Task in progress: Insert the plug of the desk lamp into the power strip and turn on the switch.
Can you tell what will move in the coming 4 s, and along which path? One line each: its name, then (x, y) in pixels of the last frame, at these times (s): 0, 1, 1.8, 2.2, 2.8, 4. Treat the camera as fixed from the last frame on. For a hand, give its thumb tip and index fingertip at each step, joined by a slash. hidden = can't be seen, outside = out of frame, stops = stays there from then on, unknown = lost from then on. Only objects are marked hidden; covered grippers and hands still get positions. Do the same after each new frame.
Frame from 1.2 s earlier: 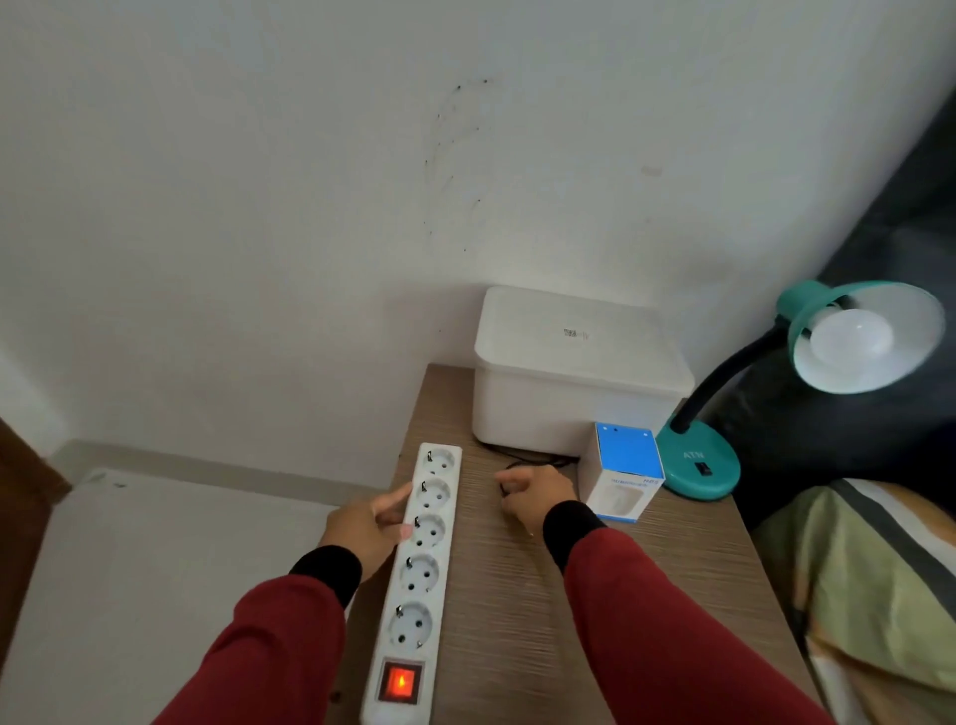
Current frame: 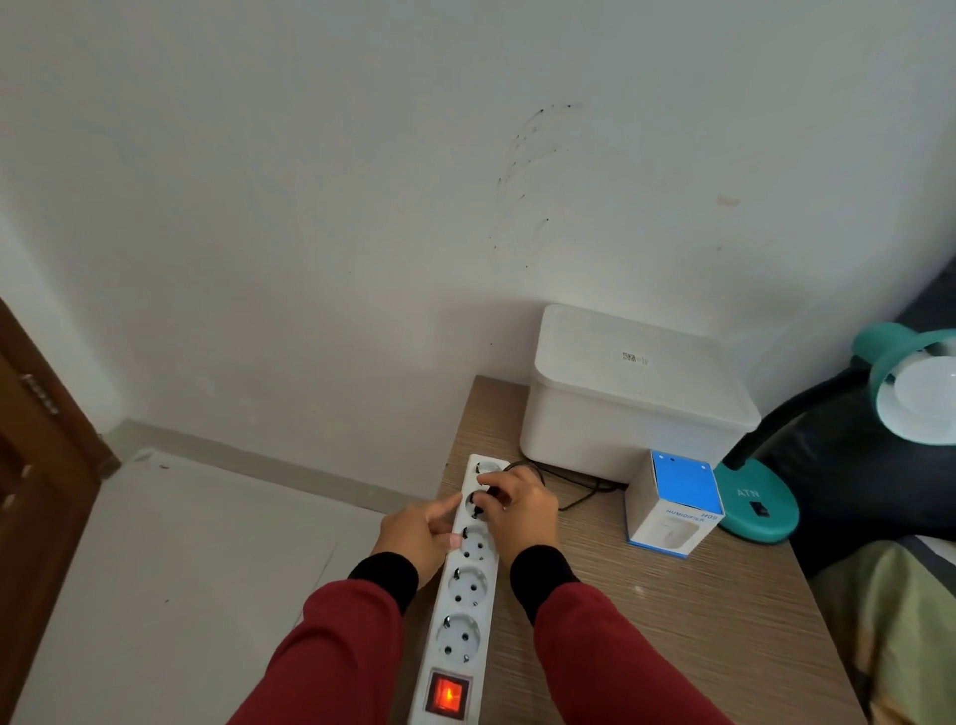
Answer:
black lamp plug: (491, 496) (480, 506) hidden hidden (512, 503) (512, 503)
left hand: (461, 536)/(464, 489) (463, 532)/(464, 497) (520, 484)/(496, 465) (691, 481)/(655, 453) (771, 527)/(757, 489) (725, 520)/(728, 504)
right hand: (480, 490)/(479, 475) (499, 517)/(468, 475) (642, 509)/(655, 491) (818, 504)/(818, 475) (795, 535)/(787, 503) (772, 540)/(752, 507)

